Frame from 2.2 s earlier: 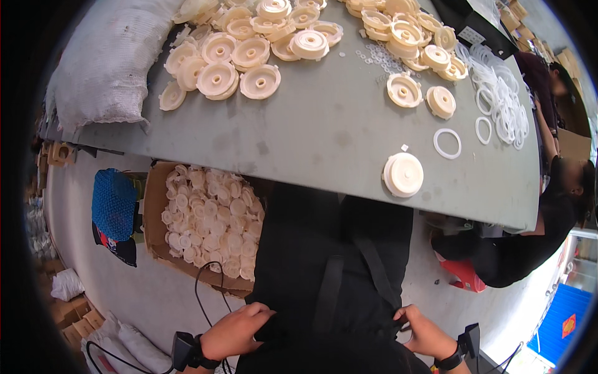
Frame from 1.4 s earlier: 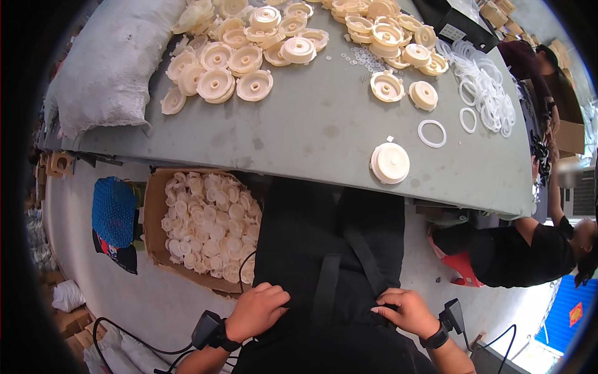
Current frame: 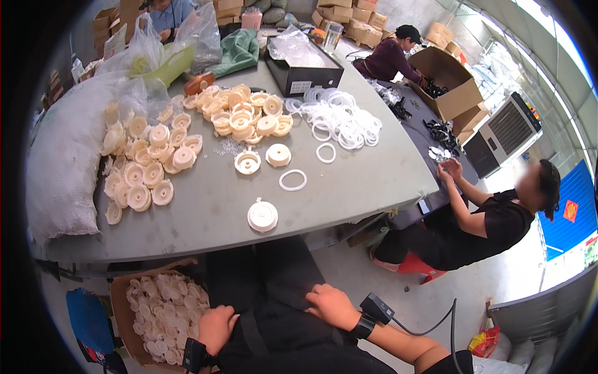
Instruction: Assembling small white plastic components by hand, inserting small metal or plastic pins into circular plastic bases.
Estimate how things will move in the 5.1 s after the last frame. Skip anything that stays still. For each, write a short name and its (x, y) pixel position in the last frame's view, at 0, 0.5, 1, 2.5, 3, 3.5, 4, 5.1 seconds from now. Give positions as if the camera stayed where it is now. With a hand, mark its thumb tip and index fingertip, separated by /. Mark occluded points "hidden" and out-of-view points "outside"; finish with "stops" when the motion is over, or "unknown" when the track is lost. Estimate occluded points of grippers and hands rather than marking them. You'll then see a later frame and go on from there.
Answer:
left hand: (238, 320)/(228, 318) (237, 336)/(233, 337) (239, 319)/(230, 320) (244, 287)/(235, 286) (235, 288)/(217, 287) (226, 324)/(215, 327) (215, 342)/(214, 339) (168, 308)/(170, 311)
right hand: (309, 312)/(310, 299) (306, 304)/(308, 298) (296, 306)/(298, 295) (297, 283)/(315, 289) (288, 265)/(302, 273) (318, 298)/(323, 295) (329, 294)/(329, 293) (352, 267)/(353, 269)

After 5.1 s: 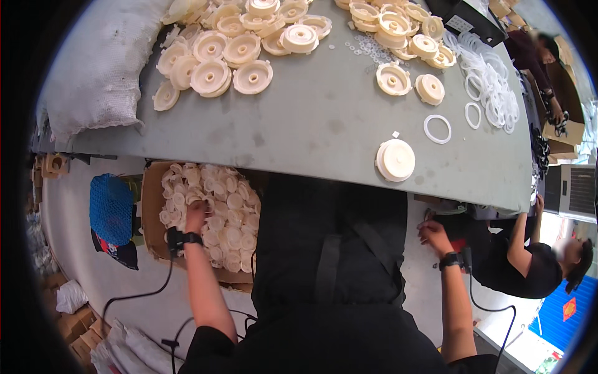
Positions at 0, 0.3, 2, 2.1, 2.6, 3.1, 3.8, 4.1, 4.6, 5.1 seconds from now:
cream round plastic base: (395, 160) (395, 160) (395, 160) (395, 160) (395, 160) (390, 157) (285, 136) (223, 208) hidden hidden
left hand: (206, 202)/(207, 204) (273, 196)/(273, 193) (262, 220)/(260, 221) (261, 219)/(259, 220) (253, 213)/(253, 213) (397, 177)/(398, 135) (243, 124)/(308, 113) (212, 212)/(227, 192) (329, 157)/(327, 134) (387, 94)/(382, 70)
right hand: (421, 228)/(419, 230) (417, 239)/(423, 239) (374, 225)/(374, 227) (375, 226)/(375, 228) (497, 212)/(494, 210) (426, 136)/(433, 117) (438, 131)/(441, 122) (442, 131)/(444, 123) (442, 95)/(447, 82) (399, 68)/(399, 63)

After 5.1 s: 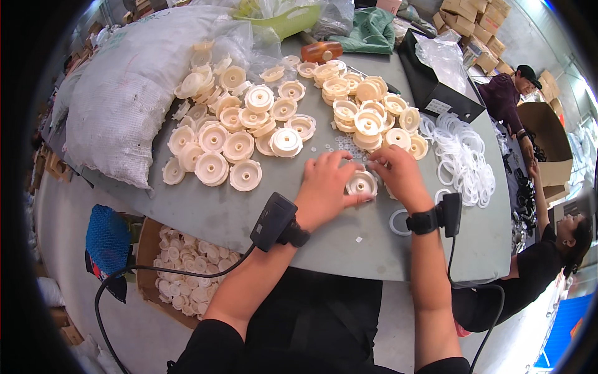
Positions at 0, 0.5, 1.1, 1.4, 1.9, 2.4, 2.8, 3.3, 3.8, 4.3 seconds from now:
cream round plastic base: (361, 186) (358, 186) (370, 194) (370, 194) (370, 194) (370, 194) (372, 195) (371, 180) (372, 178) (360, 171)
tiny clear plastic washer: hidden hidden (362, 164) (353, 166) (355, 172) (370, 157) (396, 157) (380, 183) (379, 182) (360, 180)
left hand: (360, 195)/(357, 173) (342, 180)/(343, 173) (339, 184)/(338, 176) (347, 168)/(346, 162) (348, 175)/(348, 168) (348, 163)/(345, 154) (365, 214)/(372, 184) (365, 199)/(370, 166) (367, 198)/(376, 159) (366, 187)/(365, 155)
right hand: (375, 167)/(376, 162) (364, 169)/(366, 162) (364, 169)/(366, 163) (365, 164)/(358, 161) (368, 171)/(359, 170) (376, 160)/(369, 155) (402, 165)/(397, 157) (391, 186)/(383, 183) (389, 185)/(380, 181) (368, 181)/(366, 178)

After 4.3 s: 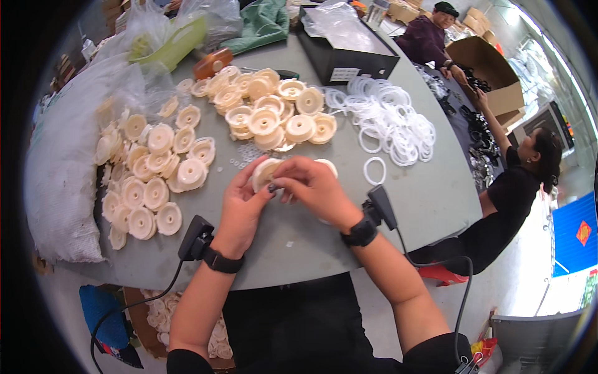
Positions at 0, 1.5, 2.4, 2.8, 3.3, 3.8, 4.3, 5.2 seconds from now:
cream round plastic base: (267, 176) (270, 181) (262, 180) (265, 180) (269, 183) (274, 179) (276, 180) (242, 165)
left hand: (278, 190)/(270, 157) (265, 187)/(266, 172) (260, 181)/(259, 167) (265, 182)/(263, 166) (266, 187)/(265, 176) (271, 187)/(270, 169) (270, 182)/(273, 168) (237, 167)/(242, 149)
right hand: (280, 183)/(277, 180) (275, 189)/(284, 178) (275, 195)/(279, 175) (275, 191)/(277, 169) (274, 192)/(279, 176) (277, 187)/(282, 171) (285, 185)/(287, 169) (293, 161)/(294, 155)

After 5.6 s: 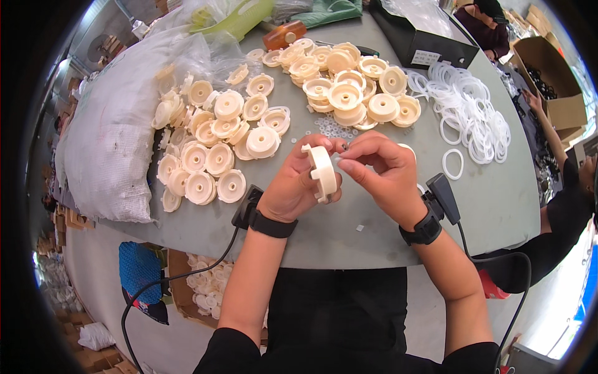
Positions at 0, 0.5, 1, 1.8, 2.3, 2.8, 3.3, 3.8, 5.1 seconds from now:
cream round plastic base: (320, 173) (320, 177) (312, 177) (311, 181) (309, 175) (298, 185) (235, 284) hidden hidden
cream round plastic base: (383, 108) (383, 108) (383, 108) (383, 108) (383, 108) (383, 108) (383, 108) (383, 108) (336, 209)
tiny clear plastic washer: (336, 159) (332, 169) (325, 166) hidden hidden hidden hidden hidden hidden
left hand: (314, 164)/(324, 141) (310, 165)/(324, 148) (310, 170)/(312, 143) (309, 163)/(310, 152) (302, 164)/(304, 149) (288, 179)/(294, 151) (242, 292)/(244, 278) (240, 235)/(231, 227) (324, 214)/(308, 197)
right hand: (346, 165)/(345, 156) (340, 176)/(338, 166) (333, 174)/(333, 164) (333, 181)/(337, 173) (333, 183)/(330, 171) (333, 198)/(313, 181) (348, 172)/(338, 164) (381, 135)/(382, 122) (339, 80)/(337, 77)

